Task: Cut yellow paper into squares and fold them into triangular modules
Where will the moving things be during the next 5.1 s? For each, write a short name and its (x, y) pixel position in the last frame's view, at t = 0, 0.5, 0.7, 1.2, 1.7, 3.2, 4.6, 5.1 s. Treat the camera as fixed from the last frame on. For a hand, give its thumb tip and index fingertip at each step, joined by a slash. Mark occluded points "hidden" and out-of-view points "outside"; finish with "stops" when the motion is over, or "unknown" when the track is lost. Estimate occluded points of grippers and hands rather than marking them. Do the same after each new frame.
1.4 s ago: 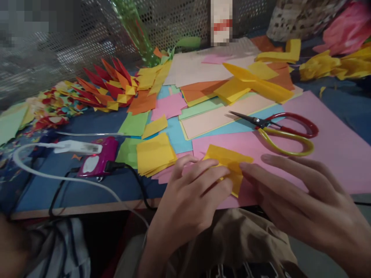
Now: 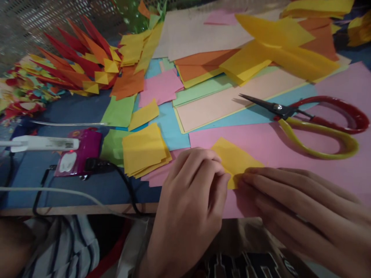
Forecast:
small folded yellow paper square: (232, 164) (232, 164) (232, 163) (223, 164) (247, 177) (250, 164) (245, 180) (243, 172)
left hand: (221, 170)/(227, 180) (220, 169)/(227, 180) (220, 174)/(228, 179) (209, 207)/(209, 202) (237, 206)/(233, 188) (239, 178)/(241, 181) (237, 205)/(240, 200) (239, 190)/(242, 194)
right hand: (273, 212)/(246, 201) (269, 209)/(245, 199) (261, 210)/(244, 199) (253, 205)/(242, 197) (276, 205)/(253, 189) (272, 207)/(250, 192) (285, 198)/(258, 183) (281, 208)/(257, 196)

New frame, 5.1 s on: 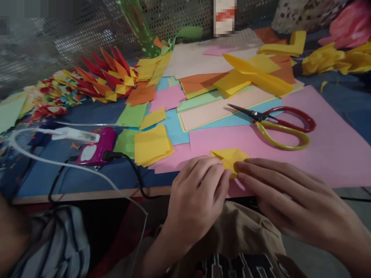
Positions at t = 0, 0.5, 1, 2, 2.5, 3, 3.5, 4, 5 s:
left hand: (226, 172)/(228, 175) (227, 176)/(227, 172) (223, 190)/(229, 179) (234, 189)/(239, 188) (235, 174)/(238, 173) (229, 161)/(232, 164) (228, 160)/(232, 162) (226, 176)/(231, 173) (232, 172)/(236, 172)
right hand: (261, 191)/(240, 177) (260, 193)/(239, 181) (257, 192)/(238, 180) (261, 186)/(245, 169) (264, 182)/(245, 166) (270, 184)/(243, 174) (262, 185)/(241, 176) (263, 186)/(239, 169) (253, 180)/(240, 168)

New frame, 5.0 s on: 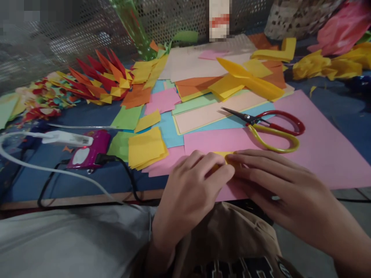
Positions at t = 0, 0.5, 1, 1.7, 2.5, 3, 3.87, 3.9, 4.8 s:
small folded yellow paper square: (227, 160) (224, 161) (225, 165) (226, 165) (231, 167) (240, 174) (240, 180) stops
left hand: (225, 175)/(229, 175) (224, 177)/(229, 177) (221, 184)/(229, 184) (215, 181)/(227, 183) (232, 183)/(240, 174) (232, 180)/(232, 182) (233, 161)/(230, 170) (233, 161)/(229, 170) (236, 163)/(237, 163)
right hand: (245, 183)/(233, 171) (244, 182)/(234, 174) (258, 192)/(238, 189) (258, 196)/(237, 190) (253, 196)/(245, 192) (255, 194)/(251, 188) (256, 191)/(250, 184) (256, 191)/(250, 184) (259, 174)/(250, 170)

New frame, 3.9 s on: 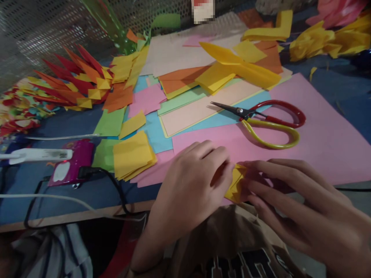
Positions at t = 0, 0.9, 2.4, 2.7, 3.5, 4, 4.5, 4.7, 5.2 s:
left hand: (227, 163)/(223, 174) (231, 166)/(232, 166) (223, 181)/(235, 165) (220, 183)/(233, 167) (223, 180)/(234, 165) (224, 183)/(235, 166) (226, 184)/(237, 168) (226, 182)/(236, 167) (214, 175)/(229, 163)
right hand: (254, 194)/(247, 188) (257, 176)/(246, 173) (254, 183)/(243, 177) (251, 184)/(240, 178) (251, 188)/(239, 178) (250, 184)/(239, 177) (250, 180)/(239, 175) (251, 175)/(241, 173) (251, 179)/(239, 172)

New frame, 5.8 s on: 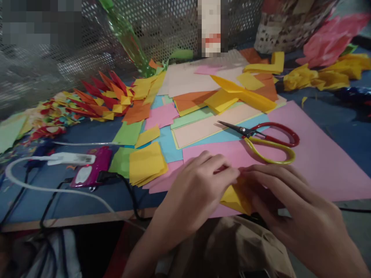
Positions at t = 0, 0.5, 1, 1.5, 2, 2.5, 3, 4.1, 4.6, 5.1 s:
small folded yellow paper square: (237, 195) (235, 194) (237, 192) (233, 190) (226, 188) (227, 191) stops
left hand: (231, 179)/(236, 179) (233, 170)/(234, 177) (233, 169)/(232, 175) (232, 165)/(219, 161) (220, 179)/(226, 177) (215, 186)/(222, 178) (217, 185)/(221, 189) (220, 173)/(221, 172) (211, 175)/(218, 174) (208, 195)/(216, 181)
right hand: (255, 188)/(246, 177) (250, 184)/(245, 179) (253, 183)/(242, 174) (249, 188)/(242, 186) (243, 197)/(236, 191) (249, 197)/(237, 191) (248, 198)/(237, 191) (247, 202)/(233, 190) (245, 202)/(235, 191) (244, 203)/(231, 188)

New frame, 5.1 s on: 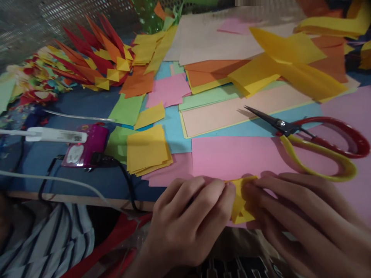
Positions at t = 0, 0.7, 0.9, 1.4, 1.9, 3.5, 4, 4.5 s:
small folded yellow paper square: (243, 200) (242, 200) (235, 188) (238, 189) (239, 188) (234, 188) (233, 187) (231, 182)
left hand: (219, 201)/(230, 186) (206, 195)/(230, 185) (231, 203)/(232, 194) (223, 184)/(230, 176) (227, 177)/(232, 177) (219, 200)/(225, 182) (218, 200)/(228, 174) (227, 194)/(227, 169)
right hand: (261, 215)/(248, 197) (262, 210)/(250, 191) (255, 218)/(250, 197) (260, 204)/(244, 192) (257, 200)/(241, 185) unknown

